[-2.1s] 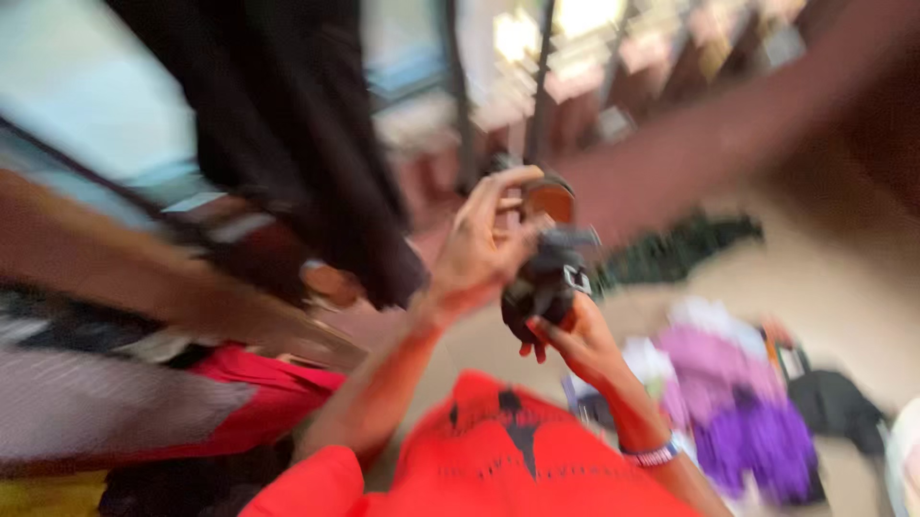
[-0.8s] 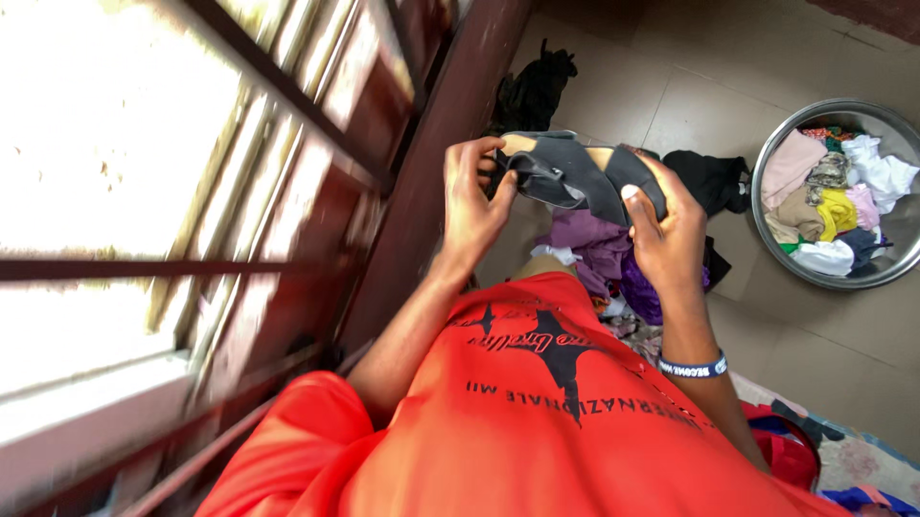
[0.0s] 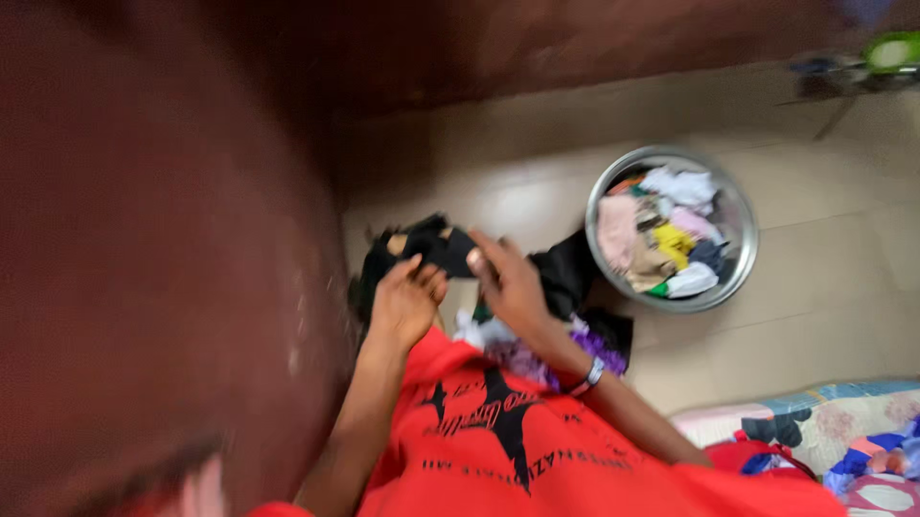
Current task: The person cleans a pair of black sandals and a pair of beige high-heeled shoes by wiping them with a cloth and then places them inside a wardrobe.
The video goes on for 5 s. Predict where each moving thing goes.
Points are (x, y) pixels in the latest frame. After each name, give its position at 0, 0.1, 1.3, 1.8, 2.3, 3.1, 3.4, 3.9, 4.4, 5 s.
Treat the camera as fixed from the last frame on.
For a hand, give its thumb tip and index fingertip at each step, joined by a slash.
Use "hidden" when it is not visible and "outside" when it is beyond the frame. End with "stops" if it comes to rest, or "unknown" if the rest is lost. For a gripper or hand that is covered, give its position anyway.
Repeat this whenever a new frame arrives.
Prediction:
black block-heel sandal: (431, 251) (441, 208) outside outside outside outside outside outside outside outside
left hand: (410, 263)/(417, 265) (420, 222)/(425, 229) outside outside outside outside outside outside outside outside
right hand: (477, 258)/(476, 231) (482, 222)/(483, 194) outside outside outside outside outside outside outside outside

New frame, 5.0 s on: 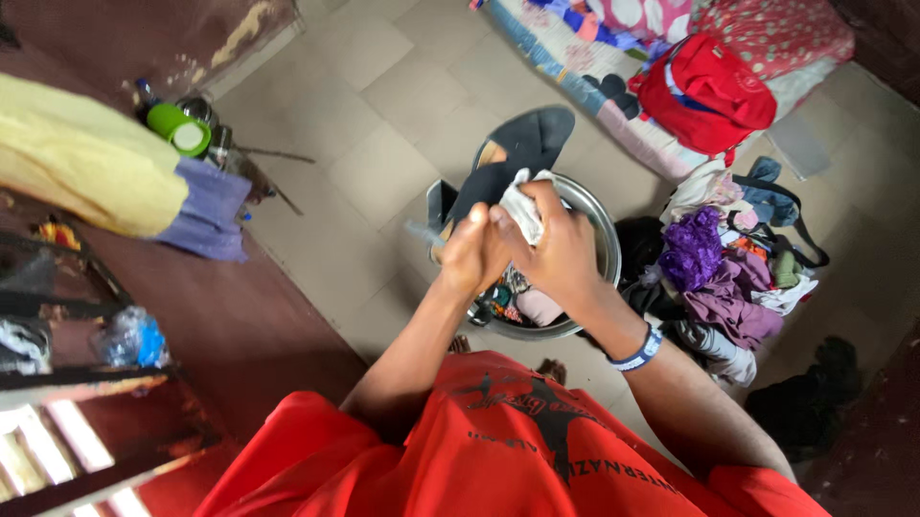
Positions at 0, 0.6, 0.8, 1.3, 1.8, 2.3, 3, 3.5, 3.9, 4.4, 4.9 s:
black block-heel sandal: (503, 165) (546, 152) (539, 143) (497, 153) (487, 140) (518, 160) (575, 249) (585, 286) (595, 285) (546, 261) (526, 200)
white wiping cloth: (523, 205) (624, 150) (581, 174) (544, 228) (593, 150) (601, 135) (597, 172) (552, 198) (557, 170) (565, 199) (636, 159)
left hand: (477, 212)/(523, 186) (423, 194)/(528, 180) (428, 200)/(529, 184) (392, 220)/(486, 139) (391, 197)/(471, 141) (416, 164)/(483, 122) (563, 236)/(575, 226) (616, 308)/(605, 300) (630, 327)/(605, 324) (568, 268)/(568, 271) (573, 237)/(575, 206)
right hand: (514, 215)/(534, 176) (623, 134)/(668, 103) (565, 187)/(589, 159) (533, 247)/(548, 197) (579, 148)/(613, 110) (592, 167)/(609, 123) (573, 187)/(603, 155) (567, 232)/(556, 199) (554, 178)/(561, 173) (582, 224)/(558, 204) (646, 172)/(640, 132)

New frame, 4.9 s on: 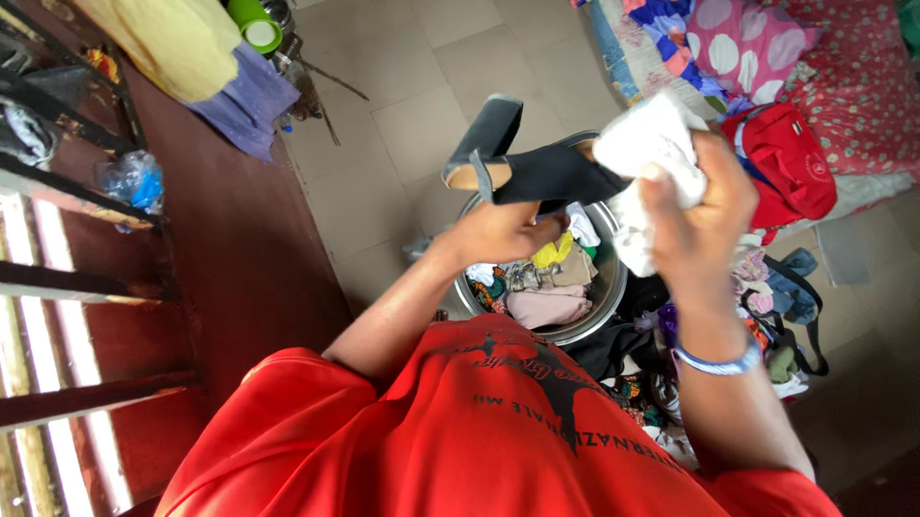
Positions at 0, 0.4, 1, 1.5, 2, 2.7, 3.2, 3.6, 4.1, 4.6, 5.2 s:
black block-heel sandal: (532, 169) (536, 150) (555, 156) (557, 167) (582, 136) (536, 119) (525, 91) (501, 96) (550, 217) (525, 248) (541, 264)
white wiping cloth: (647, 155) (616, 144) (639, 135) (693, 113) (547, 186) (595, 187) (542, 192) (584, 172) (535, 153) (546, 187) (578, 200)
left hand: (564, 222)/(577, 192) (553, 249)/(562, 182) (509, 240)/(562, 153) (556, 268)/(564, 196) (481, 177)/(566, 179) (397, 138)/(512, 130) (382, 130)/(492, 109) (358, 142)/(472, 115) (519, 216)/(544, 207) (552, 287)/(529, 269) (548, 298)/(508, 280)
right hand: (651, 170)/(661, 130) (589, 167)/(598, 153) (600, 152)/(638, 130) (667, 128)/(681, 109) (582, 211)/(611, 178) (585, 220)/(590, 197) (540, 234)/(543, 207) (558, 214)/(564, 195) (532, 231)/(536, 197) (567, 232)/(531, 179) (580, 194)/(556, 156)

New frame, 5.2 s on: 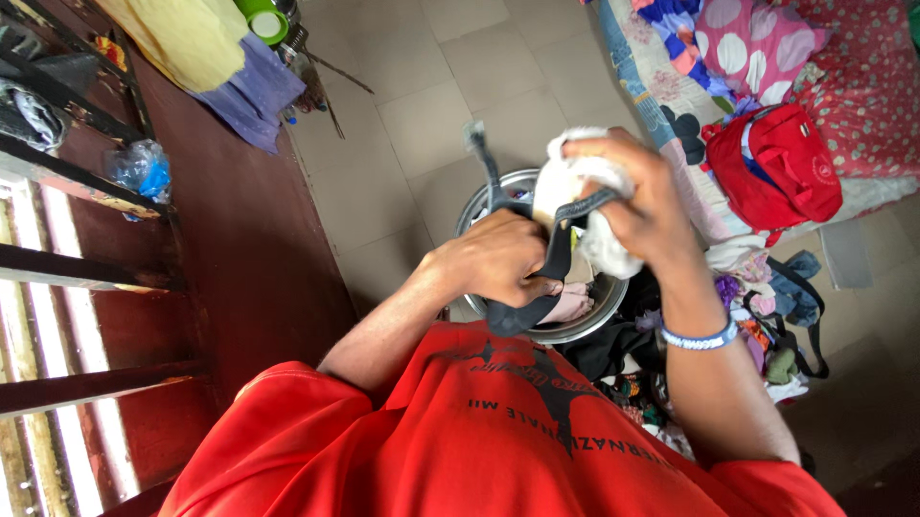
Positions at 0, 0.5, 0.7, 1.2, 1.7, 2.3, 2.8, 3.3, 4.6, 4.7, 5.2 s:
black block-heel sandal: (546, 258) (545, 207) (502, 125) (666, 323) (791, 454) outside outside outside outside outside hidden
white wiping cloth: (586, 194) (597, 128) (610, 244) (704, 340) outside outside outside outside outside outside hidden
left hand: (553, 292)/(513, 274) (562, 252)/(513, 244) (534, 148)/(531, 150) (613, 320)/(619, 335) (776, 453)/(753, 455) outside outside outside outside outside unknown
right hand: (588, 188)/(565, 150) (580, 163)/(589, 140) (601, 223)/(606, 210) (682, 348)/(714, 344) (738, 503)/(740, 500) outside outside outside outside outside unknown

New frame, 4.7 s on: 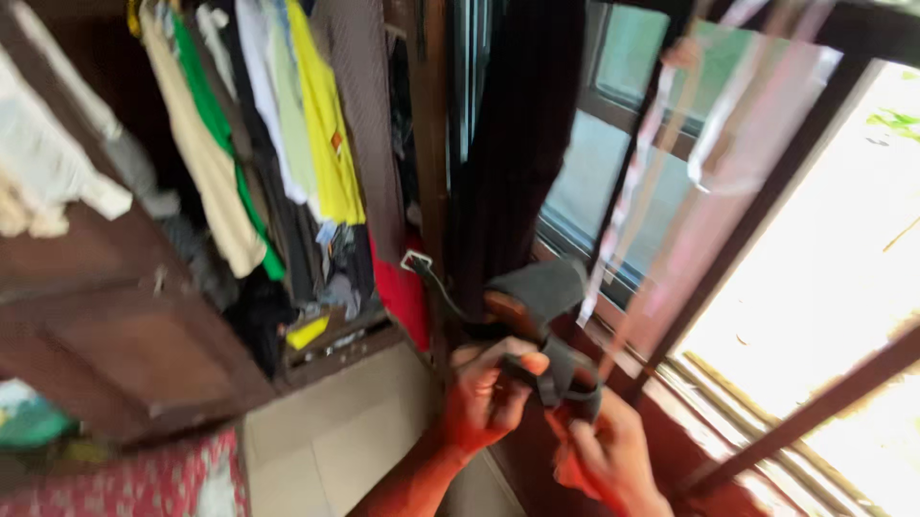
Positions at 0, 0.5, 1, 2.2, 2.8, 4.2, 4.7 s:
black block-heel sandal: (543, 333) outside outside hidden hidden hidden hidden
white wiping cloth: (572, 467) (555, 133) (569, 45) hidden (426, 362) outside outside
black block-heel sandal: hidden hidden hidden hidden (438, 268) outside outside
left hand: (537, 371)/(535, 363) outside outside outside (398, 232)/(426, 242) outside (565, 504)/outside
right hand: (576, 421)/(561, 407) (587, 32)/(583, 30) outside unknown

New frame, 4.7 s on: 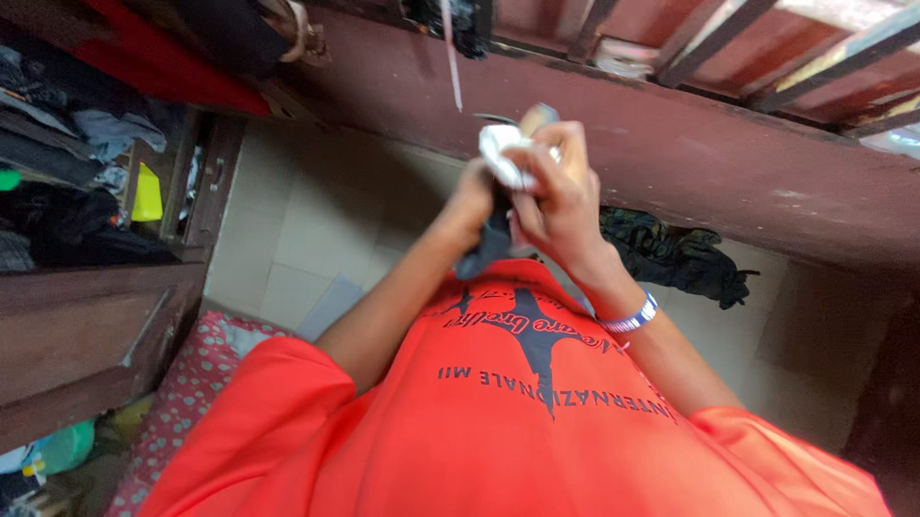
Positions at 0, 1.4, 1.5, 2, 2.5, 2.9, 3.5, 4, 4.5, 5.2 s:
white wiping cloth: (506, 155) (569, 177) (572, 187) (567, 190) (568, 137) (534, 112) (543, 220) (534, 228) (538, 228) (539, 196)
black block-heel sandal: (500, 223) (511, 218) (508, 226) (509, 212) (448, 138) (487, 159) (472, 128) (468, 131) (486, 171) (500, 147)
left hand: (496, 139)/(520, 153) (538, 183)/(520, 154) (537, 202)/(522, 168) (512, 171)/(517, 165) (410, 98)/(456, 120) (466, 97)/(505, 129) (444, 98)/(448, 100) (438, 151)/(421, 134) (477, 171)/(463, 166) (471, 159)/(488, 153)
right hand: (523, 188)/(512, 164) (593, 192)/(539, 181) (592, 213)/(549, 201) (573, 188)/(532, 193) (564, 136)/(549, 127) (527, 113)/(542, 91) (510, 193)/(506, 174) (522, 178)/(507, 174) (523, 177)/(512, 182) (540, 129)/(540, 140)

